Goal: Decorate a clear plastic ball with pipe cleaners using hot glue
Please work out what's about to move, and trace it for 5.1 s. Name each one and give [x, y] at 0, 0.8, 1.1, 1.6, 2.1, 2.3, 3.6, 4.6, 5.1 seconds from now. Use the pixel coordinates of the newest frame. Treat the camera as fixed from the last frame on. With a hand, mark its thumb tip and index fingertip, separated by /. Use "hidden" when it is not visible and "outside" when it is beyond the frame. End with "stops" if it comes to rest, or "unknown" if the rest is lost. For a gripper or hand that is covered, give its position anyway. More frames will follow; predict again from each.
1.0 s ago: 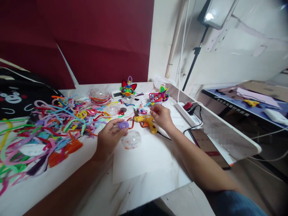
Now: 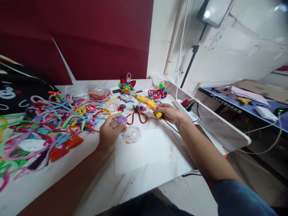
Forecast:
yellow hot glue gun: [149, 103] [153, 122] [151, 124] stops
right hand: [151, 110]/[156, 112] [157, 132]/[157, 126] [157, 135]/[155, 126] [154, 133]/[154, 126] stops

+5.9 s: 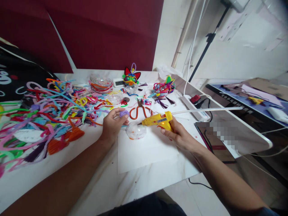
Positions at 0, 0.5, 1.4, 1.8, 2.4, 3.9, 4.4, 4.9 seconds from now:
purple pipe cleaner coil: [124, 113] [124, 114] [124, 114] [124, 114] [124, 114] [121, 113] [117, 112] [120, 111]
yellow hot glue gun: [161, 121] [162, 119] [161, 120] [161, 120] [161, 119] [158, 106] [147, 108] [146, 113]
left hand: [129, 115]/[125, 110] [129, 115]/[125, 110] [129, 115]/[125, 110] [130, 115]/[125, 110] [129, 115]/[124, 110] [126, 113]/[122, 108] [123, 111]/[117, 108] [124, 112]/[121, 106]
right hand: [161, 130]/[160, 124] [161, 130]/[161, 123] [160, 131]/[160, 124] [160, 130]/[160, 122] [161, 129]/[161, 124] [160, 111]/[159, 113] [146, 111]/[146, 113] [149, 114]/[153, 114]

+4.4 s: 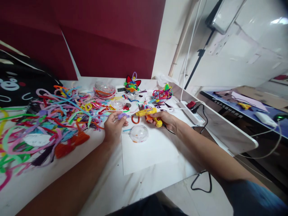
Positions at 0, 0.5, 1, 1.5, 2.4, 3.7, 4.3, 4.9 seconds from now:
purple pipe cleaner coil: [122, 116] [125, 115] [137, 119] [143, 121] [142, 125] [141, 125] [139, 126] [140, 127]
left hand: [128, 116]/[122, 112] [129, 116]/[125, 111] [140, 124]/[139, 113] [140, 120]/[138, 110] [142, 124]/[138, 120] [137, 121]/[137, 119] [139, 128]/[141, 122] [140, 129]/[142, 123]
right hand: [148, 115]/[148, 117] [151, 118]/[155, 118] [140, 119]/[142, 117] [143, 121]/[147, 120] [141, 123]/[145, 127] [142, 123]/[145, 122] [143, 125]/[143, 125] [144, 125]/[142, 127]

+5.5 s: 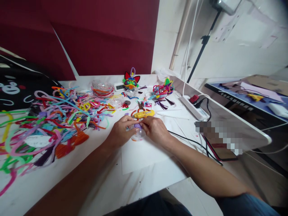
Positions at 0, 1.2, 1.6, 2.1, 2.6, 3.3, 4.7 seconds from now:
purple pipe cleaner coil: [138, 126] [135, 125] [134, 125] [138, 126] [138, 126] [132, 129] [127, 129]
clear plastic half ball: [138, 134] [135, 135] [136, 135] [138, 132] [138, 132] [133, 134] [127, 133]
white paper sheet: [148, 149] [148, 149] [148, 149] [148, 149] [148, 149] [143, 153] [137, 153]
left hand: [138, 128]/[140, 122] [131, 127]/[136, 121] [133, 125]/[137, 124] [133, 124]/[137, 123] [136, 129]/[135, 119] [132, 138]/[133, 117] [131, 135]/[128, 122]
right hand: [142, 124]/[140, 126] [139, 132]/[136, 130] [140, 131]/[135, 127] [148, 125]/[140, 124] [149, 129]/[143, 123] [143, 142]/[139, 130] [152, 123]/[154, 121]

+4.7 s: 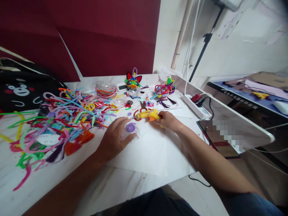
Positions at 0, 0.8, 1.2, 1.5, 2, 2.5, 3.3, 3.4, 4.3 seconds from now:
yellow hot glue gun: [150, 115] [154, 110] [155, 113] [156, 113] [155, 116] [153, 117] stops
left hand: [134, 133]/[131, 121] [131, 131]/[134, 127] [131, 130]/[133, 126] [130, 129]/[134, 126] [130, 130]/[133, 127] [130, 130]/[130, 127] stops
right hand: [154, 122]/[156, 120] [155, 118]/[157, 118] [154, 121]/[161, 118] [155, 122]/[161, 118] [155, 125]/[158, 118] [155, 127]/[158, 120] [151, 129]/[152, 120] stops

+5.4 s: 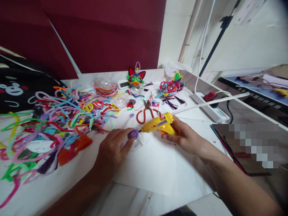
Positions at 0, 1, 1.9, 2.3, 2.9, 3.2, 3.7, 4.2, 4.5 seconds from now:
yellow hot glue gun: [161, 123] [160, 124] [162, 125] [167, 116] [153, 116] [149, 120] [156, 121] stops
left hand: [133, 137]/[134, 131] [134, 136]/[135, 129] [134, 136]/[136, 129] [134, 136]/[136, 129] [133, 137]/[134, 134] [132, 137]/[134, 135] stops
right hand: [162, 135]/[162, 127] [162, 134]/[162, 126] [164, 137]/[162, 127] [165, 127]/[168, 120] [159, 122]/[160, 115] [153, 131]/[144, 126] [148, 139]/[134, 134] [141, 139]/[136, 133] [140, 141]/[136, 135]

